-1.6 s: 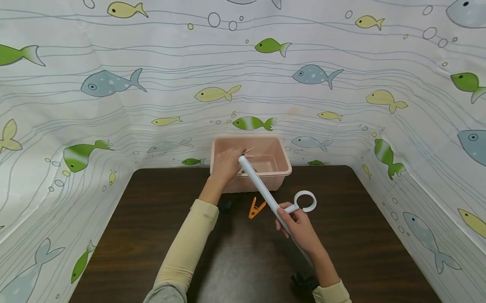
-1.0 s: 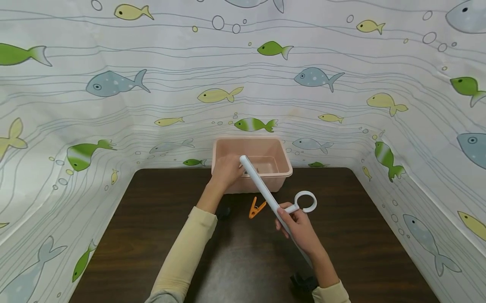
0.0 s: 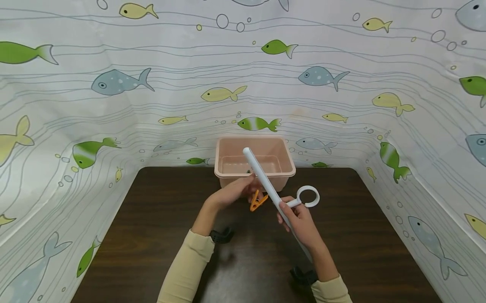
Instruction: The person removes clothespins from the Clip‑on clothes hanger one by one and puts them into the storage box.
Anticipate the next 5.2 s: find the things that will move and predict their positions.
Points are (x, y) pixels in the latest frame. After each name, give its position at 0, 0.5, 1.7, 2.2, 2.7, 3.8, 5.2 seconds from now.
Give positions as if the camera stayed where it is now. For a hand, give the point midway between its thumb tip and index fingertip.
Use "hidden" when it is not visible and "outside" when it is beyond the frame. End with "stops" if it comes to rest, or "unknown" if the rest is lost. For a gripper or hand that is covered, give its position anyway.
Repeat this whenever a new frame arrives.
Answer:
left hand: (258, 183) (259, 204) (258, 206) (257, 206) (258, 206) (254, 206) (254, 197)

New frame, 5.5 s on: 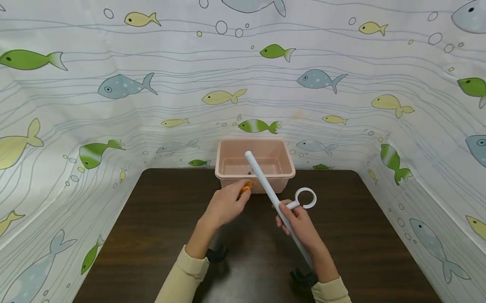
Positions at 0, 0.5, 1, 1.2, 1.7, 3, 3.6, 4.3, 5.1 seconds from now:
white clip-on clothes hanger: (281, 210) (283, 210) (286, 211) (287, 210) (288, 212) (281, 211) (274, 211) (266, 217) (260, 217)
orange clothespin: (246, 189) (244, 171) (245, 160) (244, 158) (246, 155) hidden hidden hidden hidden
left hand: (247, 189) (243, 169) (243, 160) (242, 158) (243, 154) (240, 155) (266, 199) (257, 216) (245, 218)
right hand: (273, 208) (277, 209) (280, 209) (280, 209) (282, 211) (276, 211) (270, 213) (260, 219) (260, 223)

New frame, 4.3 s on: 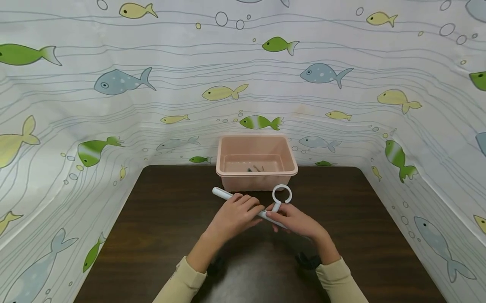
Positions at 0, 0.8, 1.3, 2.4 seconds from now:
white clip-on clothes hanger: (268, 216) (262, 216) (254, 215) (254, 214)
left hand: (259, 215) (247, 217) (235, 216) (214, 215)
right hand: (262, 218) (262, 222) (268, 222) (278, 219)

